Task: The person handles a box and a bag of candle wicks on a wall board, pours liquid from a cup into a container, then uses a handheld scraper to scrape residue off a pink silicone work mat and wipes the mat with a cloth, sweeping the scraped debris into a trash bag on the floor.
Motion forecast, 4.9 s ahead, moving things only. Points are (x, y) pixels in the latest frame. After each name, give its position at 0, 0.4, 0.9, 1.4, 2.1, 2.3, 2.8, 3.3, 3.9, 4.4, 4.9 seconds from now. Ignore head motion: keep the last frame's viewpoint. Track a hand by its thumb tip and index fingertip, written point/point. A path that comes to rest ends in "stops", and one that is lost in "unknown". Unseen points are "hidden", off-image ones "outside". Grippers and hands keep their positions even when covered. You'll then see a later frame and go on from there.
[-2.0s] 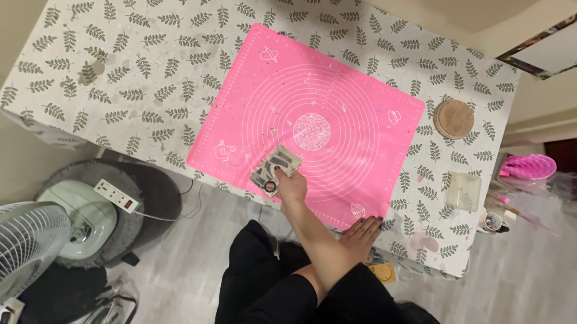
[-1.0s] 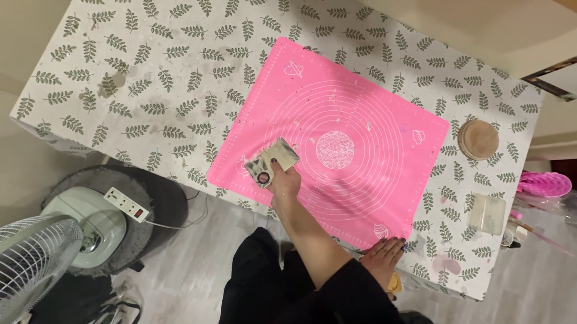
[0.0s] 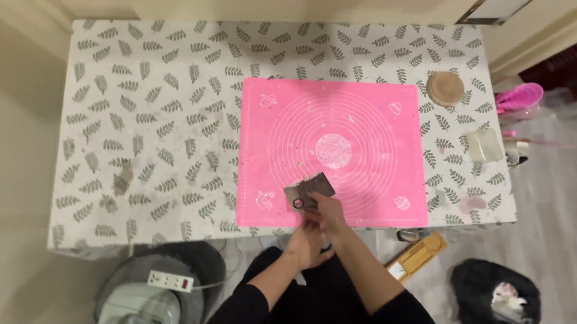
metal scraper: (309, 191) (295, 178) (292, 150) (289, 128) (307, 120) (350, 140) (380, 143) (382, 140) (414, 142) stops
left hand: (332, 254)/(320, 227) (323, 252)/(330, 216) (323, 249)/(328, 221) (322, 251)/(331, 214) (330, 249)/(328, 208) (335, 244)/(336, 204) (274, 81)/(266, 69) (271, 70)/(261, 62) (411, 150)/(415, 148) (398, 187)/(391, 181) (407, 214)/(400, 228)
right hand: (311, 192)/(310, 196) (299, 180)/(296, 181) (292, 152)/(291, 154) (289, 130)/(289, 133) (312, 123)/(308, 120) (356, 140)/(353, 135) (384, 144)/(380, 145) (386, 145)/(389, 150) (450, 162)/(451, 148) (454, 260)/(448, 255) (472, 294)/(466, 290)

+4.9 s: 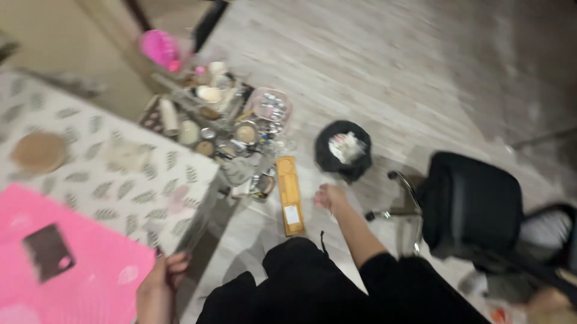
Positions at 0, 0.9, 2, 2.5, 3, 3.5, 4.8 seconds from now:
metal scraper: (49, 252) (38, 270) (63, 184) (49, 186) outside outside outside
left hand: (157, 258)/(179, 264) outside (118, 269)/(98, 250) (135, 241)/(117, 222) (135, 239)/(113, 217) (116, 212)/(91, 200) (95, 205)/(40, 199)
right hand: (323, 188)/(320, 188) (82, 259)/(114, 237) (109, 169)/(107, 164) (96, 173)/(100, 166) (49, 214)/(54, 208) (50, 212)/(53, 206) outside/(5, 264)

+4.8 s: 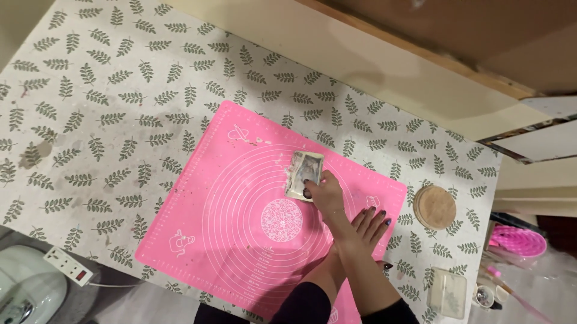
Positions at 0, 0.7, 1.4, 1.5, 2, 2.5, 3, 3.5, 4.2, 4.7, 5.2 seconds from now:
metal scraper: (304, 176) (266, 146) (226, 135) (223, 138) (221, 144) (218, 139) (239, 140) (245, 125) (244, 113) (240, 121) (229, 144)
left hand: (383, 261)/(386, 218) (375, 259)/(378, 237) (366, 282)/(364, 265) (373, 279)/(370, 264) (357, 291)/(353, 276) (192, 104)/(195, 99) (208, 105)/(210, 97) (206, 108)/(204, 98) (211, 108)/(201, 87) (211, 107)/(205, 86) (220, 107)/(222, 98)
right hand: (307, 182)/(314, 182) (273, 152)/(277, 147) (237, 135)/(235, 122) (235, 138)/(231, 126) (233, 144)/(230, 131) (232, 138)/(225, 128) (251, 143)/(249, 133) (257, 130)/(258, 119) (254, 115)/(257, 103) (249, 122)/(247, 115) (242, 144)/(237, 134)

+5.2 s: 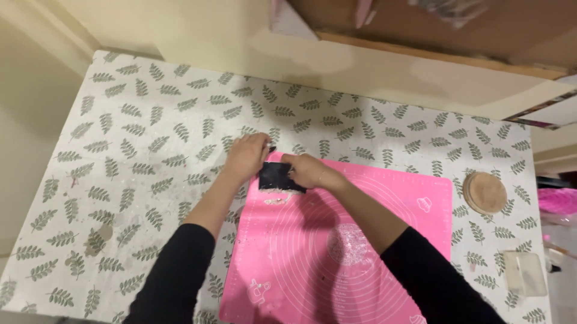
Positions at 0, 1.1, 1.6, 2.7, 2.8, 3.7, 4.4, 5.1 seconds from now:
metal scraper: (280, 177) (274, 171) (271, 177) (246, 244) (245, 254) (249, 254) (281, 265) (339, 269)
left hand: (266, 145)/(266, 136) (278, 146)/(278, 142) (280, 144)/(278, 140) (275, 145)/(274, 138) (276, 146)/(275, 139) (223, 287)/(213, 288) (221, 291)/(219, 289) (223, 296)/(220, 292)
right hand: (292, 175)/(285, 166) (288, 168)/(278, 155) (285, 178)/(277, 164) (260, 235)/(239, 230) (261, 239)/(240, 241) (250, 244)/(237, 250) (284, 263)/(273, 268) (340, 269)/(332, 275)

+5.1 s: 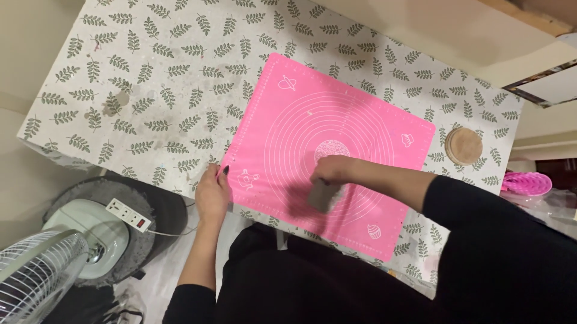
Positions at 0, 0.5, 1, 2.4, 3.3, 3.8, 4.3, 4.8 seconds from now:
metal scraper: (324, 194) (326, 200) (323, 205) hidden (351, 191) (343, 186) (336, 187) (347, 168)
trash bin lined with a black bag: hidden hidden outside outside (320, 287) (315, 276) stops
left hand: (222, 174)/(220, 171) (235, 183)/(217, 181) (283, 209)/(283, 202) (332, 301)/(331, 287) (282, 287)/(284, 278) (283, 279)/(285, 275) (289, 277)/(289, 276) (288, 278)/(289, 276)
right hand: (328, 182)/(319, 186) (332, 186)/(327, 188) (359, 222)/(368, 200) outside (347, 315)/(350, 316) (353, 180)/(345, 170) (344, 183)/(339, 168) (357, 173)/(357, 165)

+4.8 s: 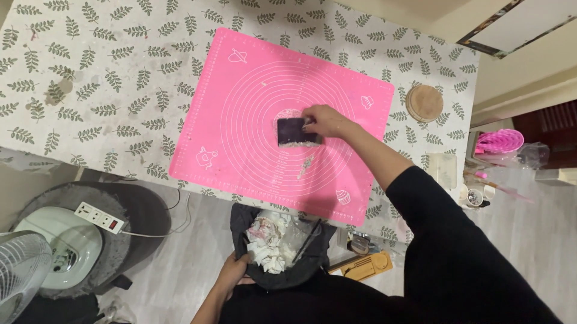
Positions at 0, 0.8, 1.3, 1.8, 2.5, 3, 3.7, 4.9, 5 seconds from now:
metal scraper: (298, 131) (289, 197) (300, 235) hidden hidden hidden (314, 234) (292, 202) (295, 178)
trash bin lined with a black bag: (279, 245) (279, 251) (277, 250) (273, 251) (277, 249) (275, 249) (266, 244) (265, 249) (264, 252)
left hand: (250, 255)/(253, 254) (250, 253)/(255, 251) (251, 252)/(255, 249) (247, 250)/(251, 243) (250, 251)/(254, 247) (247, 251)/(251, 245) (244, 250)/(248, 245) (234, 260)/(239, 256) (234, 260)/(238, 255)
right hand: (305, 132)/(305, 124) (298, 196)/(298, 189) (297, 258)/(298, 249) (310, 270)/(312, 256) (307, 271)/(310, 261) (304, 270)/(309, 264) (316, 253)/(318, 244) (309, 212)/(296, 197) (309, 187)/(295, 175)

